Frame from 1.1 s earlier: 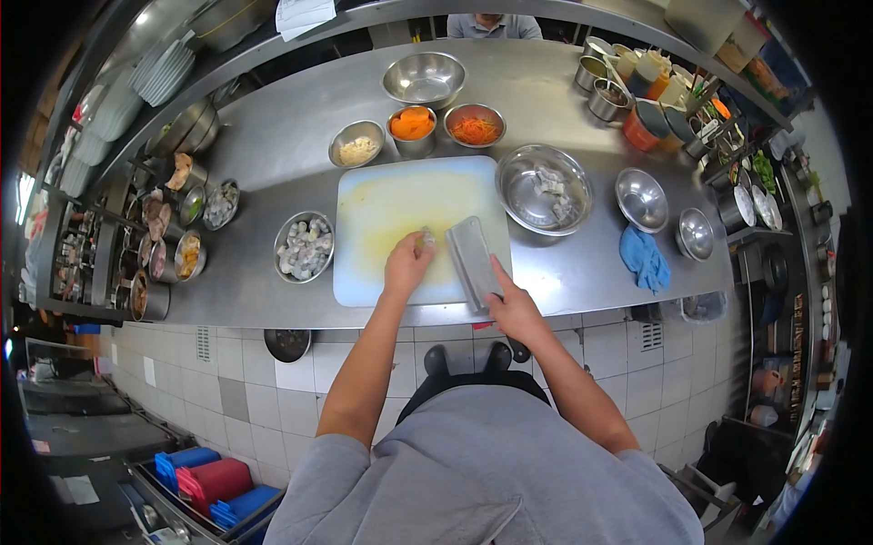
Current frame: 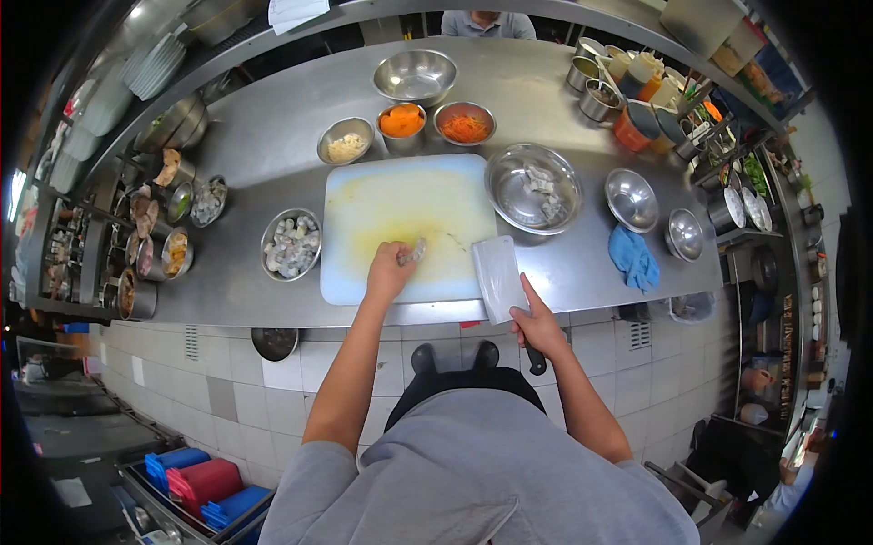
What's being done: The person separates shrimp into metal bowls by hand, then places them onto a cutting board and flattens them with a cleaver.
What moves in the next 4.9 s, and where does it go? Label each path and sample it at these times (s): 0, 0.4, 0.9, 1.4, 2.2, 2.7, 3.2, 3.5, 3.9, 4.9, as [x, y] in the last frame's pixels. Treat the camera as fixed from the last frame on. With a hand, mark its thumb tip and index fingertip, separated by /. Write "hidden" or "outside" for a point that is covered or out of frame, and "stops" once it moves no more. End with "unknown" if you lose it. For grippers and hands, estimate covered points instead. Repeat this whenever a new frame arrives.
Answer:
steel cleaver with black handle: [502, 286] [505, 275] [438, 275] [419, 257] [512, 304] [493, 301] [444, 270] [445, 269] [448, 268] [442, 253]
raw peeled shrimp: hidden hidden hidden hidden hidden hidden hidden hidden [388, 250] [405, 234]
left hand: [415, 259]/[408, 248] [417, 264]/[410, 250] [412, 264]/[405, 256] [410, 271]/[405, 261] [462, 202]/[456, 188] [331, 224]/[329, 214] [302, 253]/[288, 241] [310, 244]/[298, 239] [380, 247]/[380, 237] [405, 246]/[405, 233]
right hand: [513, 314]/[523, 277] [516, 307]/[522, 287] [466, 309]/[464, 287] [447, 287]/[448, 275] [524, 337]/[529, 322] [509, 331]/[510, 316] [468, 299]/[472, 283] [468, 298]/[474, 283] [471, 299]/[478, 283] [455, 275]/[460, 239]

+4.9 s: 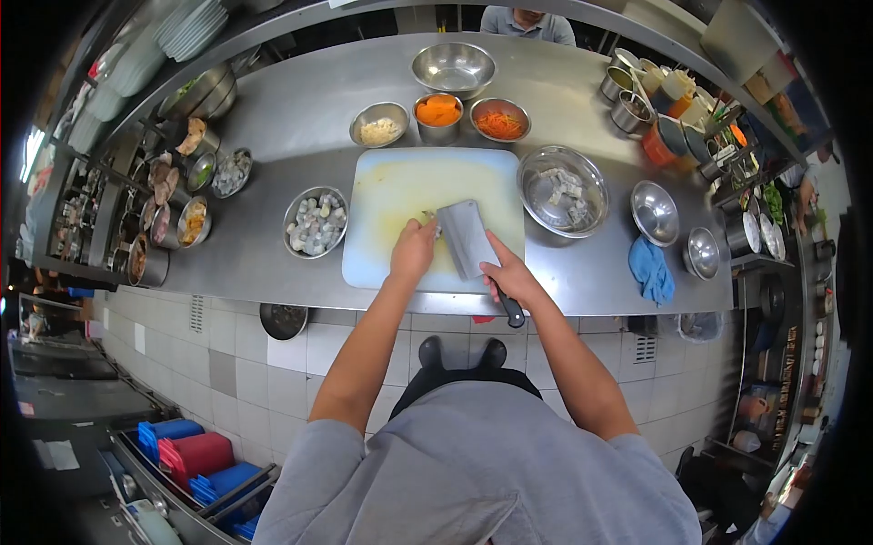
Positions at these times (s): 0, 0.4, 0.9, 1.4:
steel cleaver with black handle: [471, 245] [472, 271] stops
right hand: [482, 268]/[489, 233] [484, 295]/[491, 258] stops

